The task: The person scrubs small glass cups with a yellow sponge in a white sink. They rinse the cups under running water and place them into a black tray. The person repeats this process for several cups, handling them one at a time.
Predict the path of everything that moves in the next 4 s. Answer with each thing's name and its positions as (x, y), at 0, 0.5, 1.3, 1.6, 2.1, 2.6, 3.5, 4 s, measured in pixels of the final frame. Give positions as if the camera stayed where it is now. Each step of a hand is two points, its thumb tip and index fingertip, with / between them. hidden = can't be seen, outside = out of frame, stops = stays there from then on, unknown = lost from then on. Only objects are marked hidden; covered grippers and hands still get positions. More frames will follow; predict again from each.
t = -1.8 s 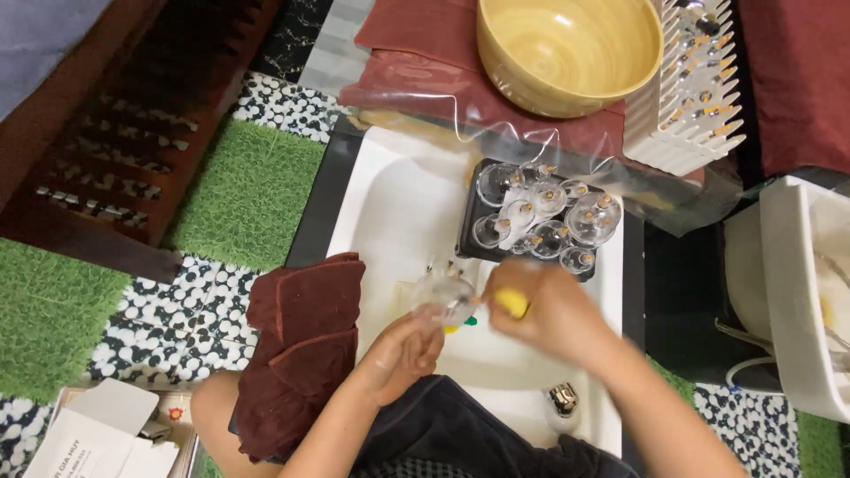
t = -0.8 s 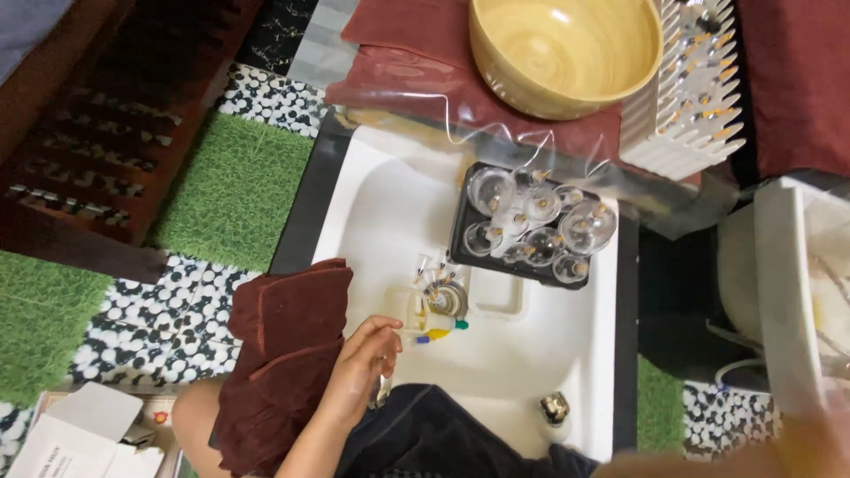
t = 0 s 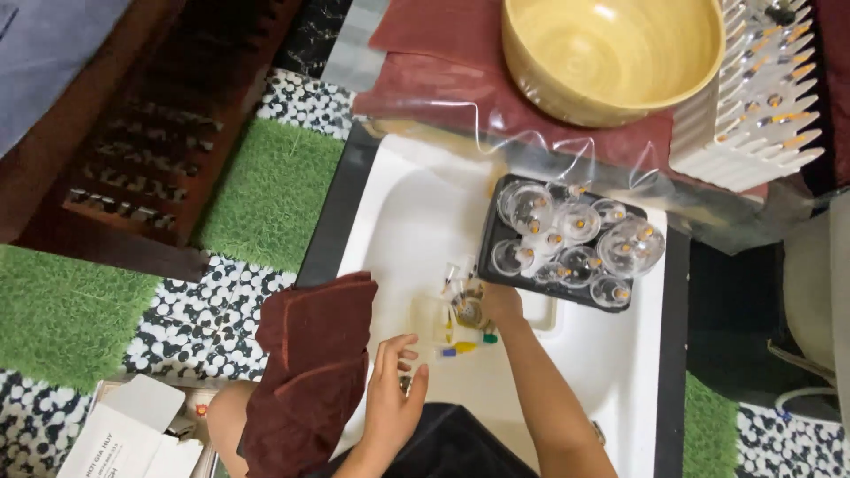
yellow sponge: hidden (483, 320) (503, 365) (503, 410) (555, 392) (497, 368) (536, 412) (537, 427)
small clear cupping cup: hidden hidden (481, 329) (487, 360) (480, 364) (480, 372) (517, 403) (528, 409)
left hand: (422, 364)/(418, 339) (447, 375)/(453, 359) (453, 381)/(450, 358) (478, 350)/(470, 331) (458, 338)/(482, 346) (470, 355)/(496, 376) (507, 379)/(527, 381) (503, 382)/(530, 383)
right hand: (487, 295)/(485, 285) (489, 330)/(486, 317) (500, 354)/(480, 337) (495, 399)/(482, 380) (549, 394)/(553, 354) (475, 389)/(484, 385) (552, 424)/(541, 425) (560, 442)/(540, 412)

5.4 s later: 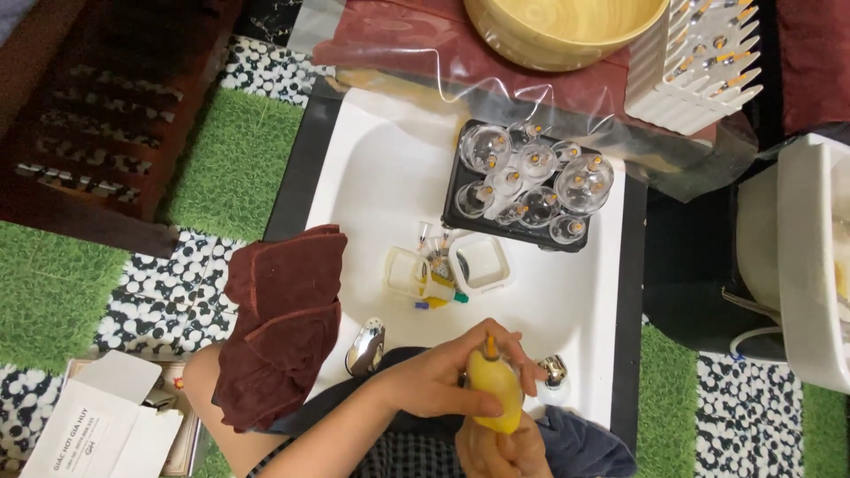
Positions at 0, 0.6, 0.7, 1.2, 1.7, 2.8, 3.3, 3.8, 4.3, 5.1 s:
yellow sponge: (495, 390) (480, 362) (481, 382) (485, 369) (483, 384) (496, 368) (507, 375) (458, 375) (540, 320) (467, 363)
small clear cupping cup: (491, 372) (487, 358) (485, 367) (482, 367) (482, 365) (499, 356) (450, 288) (480, 328) (475, 335) (472, 364)
left hand: (502, 398)/(514, 360) (515, 386)/(518, 355) (500, 400)/(511, 357) (517, 396)/(504, 361) (497, 387)/(501, 353) (499, 360)/(502, 308) (438, 295)/(459, 273) (474, 345)/(461, 352) (475, 327)/(463, 362) (455, 358)/(434, 373)
right hand: (498, 430)/(476, 427) (463, 424)/(463, 416) (485, 443)/(456, 384) (458, 398)/(457, 360) (499, 451)/outside (500, 380)/(493, 344) (540, 374)/(510, 344) (456, 369)/(446, 341) (528, 321)/(518, 292) (459, 331)/(460, 348)

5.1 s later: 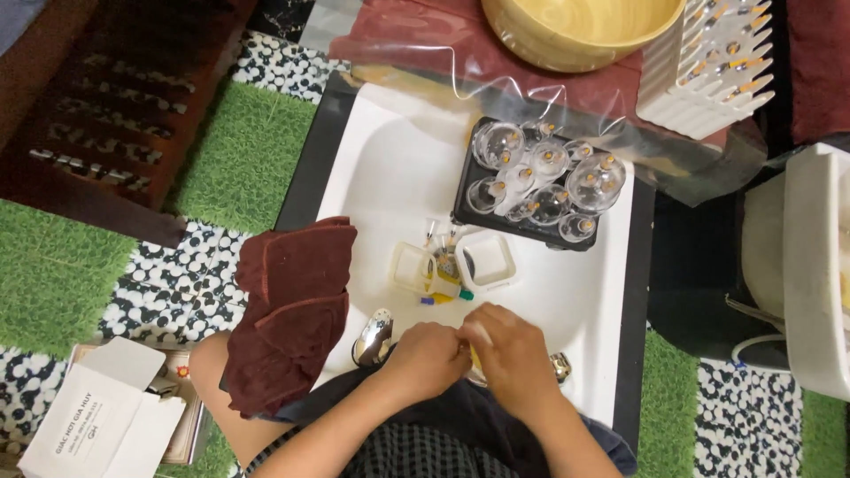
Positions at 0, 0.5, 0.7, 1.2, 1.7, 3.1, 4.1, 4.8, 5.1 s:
yellow sponge: (475, 358) (478, 351) (485, 338) (503, 327) hidden (523, 281) hidden (500, 256) hidden
small clear cupping cup: (482, 358) (480, 374) (488, 362) (488, 338) (454, 346) (505, 268) (503, 258) hidden hidden
left hand: (462, 354)/(441, 369) (461, 334)/(448, 344) (465, 337)/(462, 332) (462, 331)/(461, 339) (467, 343)/(455, 365) (452, 324)/(467, 324) (452, 324)/(466, 332) (453, 324)/(467, 331) (462, 326)/(474, 334)
right hand: (468, 326)/(468, 344) (458, 334)/(455, 359) (472, 318)/(465, 340) (496, 327)/(504, 303) (482, 330)/(482, 359) (520, 279)/(524, 286) (522, 270)/(520, 265) (509, 267)/(514, 270) (485, 275)/(487, 277)

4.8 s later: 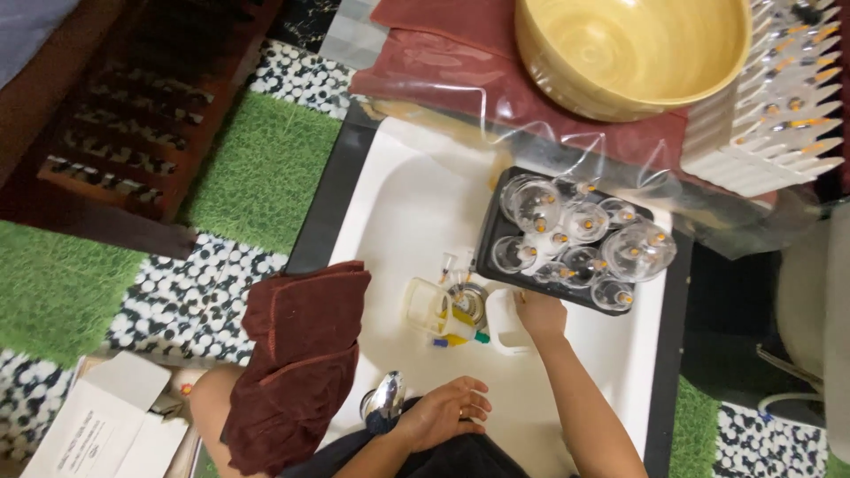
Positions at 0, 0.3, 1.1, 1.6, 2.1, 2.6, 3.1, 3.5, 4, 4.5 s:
yellow sponge: (519, 297) hidden hidden hidden hidden hidden (462, 315) (465, 316) (471, 316) (477, 317)
right hand: (529, 312)/(533, 313) (502, 317)/(504, 318) (486, 310)/(483, 313) (472, 303)/(467, 310) (469, 313)/(466, 314) (459, 306)/(456, 301) (465, 319)/(465, 302) (460, 314)/(457, 311) (463, 315)/(463, 311) (474, 323)/(476, 324)

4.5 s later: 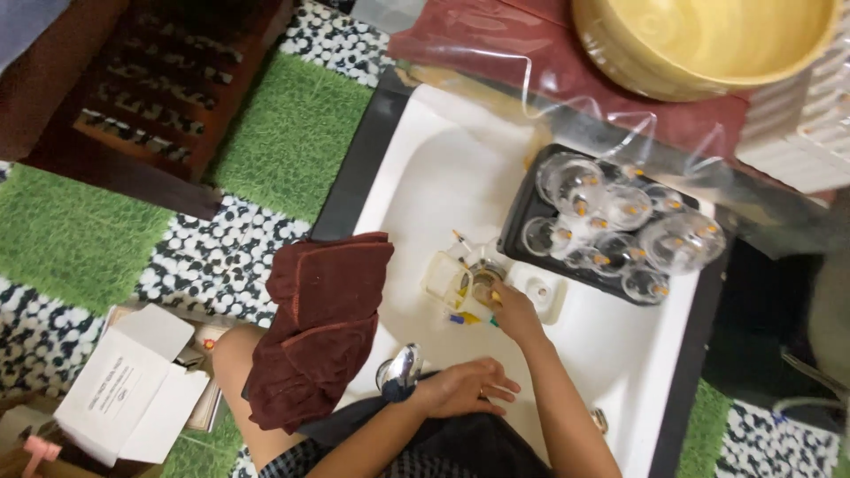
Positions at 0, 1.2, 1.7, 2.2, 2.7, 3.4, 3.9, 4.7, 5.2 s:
yellow sponge: (495, 296) (612, 413) (596, 419) (614, 472) (598, 477) outside outside outside outside
narrow clear cupping cup: (483, 280) (512, 366) (549, 407) (595, 466) (586, 477) outside outside outside outside
left hand: (494, 364)/(502, 374) (504, 350)/(529, 374) (554, 379)/(565, 427) (613, 448)/(554, 451) outside/(581, 477) outside outside/(651, 456) outside/(630, 477) outside
right hand: (492, 302)/(494, 303) (590, 403)/(605, 406) (577, 444)/(568, 417) (603, 474)/outside (611, 463)/(579, 463) outside/(564, 470) outside outside outside

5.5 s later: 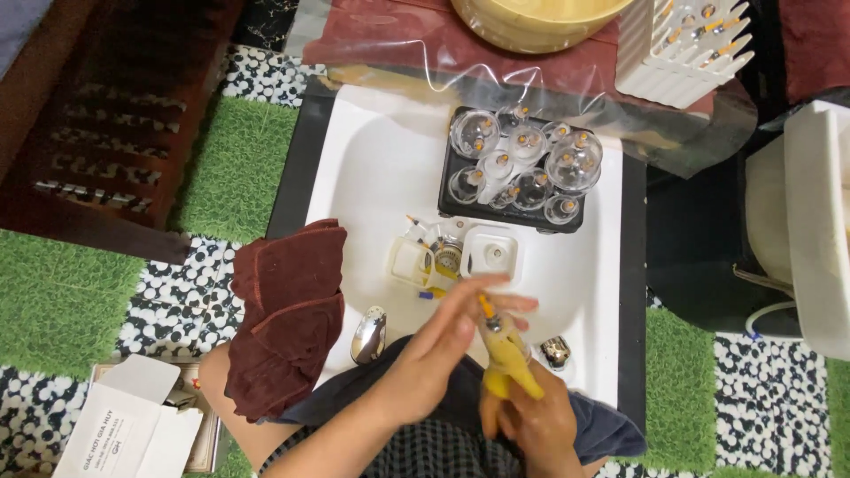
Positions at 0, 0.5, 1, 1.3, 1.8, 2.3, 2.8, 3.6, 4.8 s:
yellow sponge: (509, 368) (496, 396) (484, 405) (490, 360) (476, 385) (477, 378) (547, 344) (467, 323) (514, 306)
narrow clear cupping cup: (502, 341) (492, 362) (467, 372) (473, 343) (468, 362) (466, 357) (442, 296) (466, 359) (470, 300)
left hand: (473, 323)/(509, 289) (481, 349)/(518, 368) (462, 350)/(481, 357) (423, 317)/(496, 300) (452, 346)/(494, 351) (445, 344)/(493, 356) (430, 294)/(458, 249) (485, 352)/(446, 355) (450, 319)/(464, 315)
right hand: (512, 376)/(479, 387) (513, 375)/(514, 359) (512, 391)/(551, 390) (508, 367)/(474, 366) (495, 381)/(477, 425) (494, 380)/(462, 373) (565, 351)/(532, 306) (457, 320)/(472, 363) (506, 307)/(516, 270)

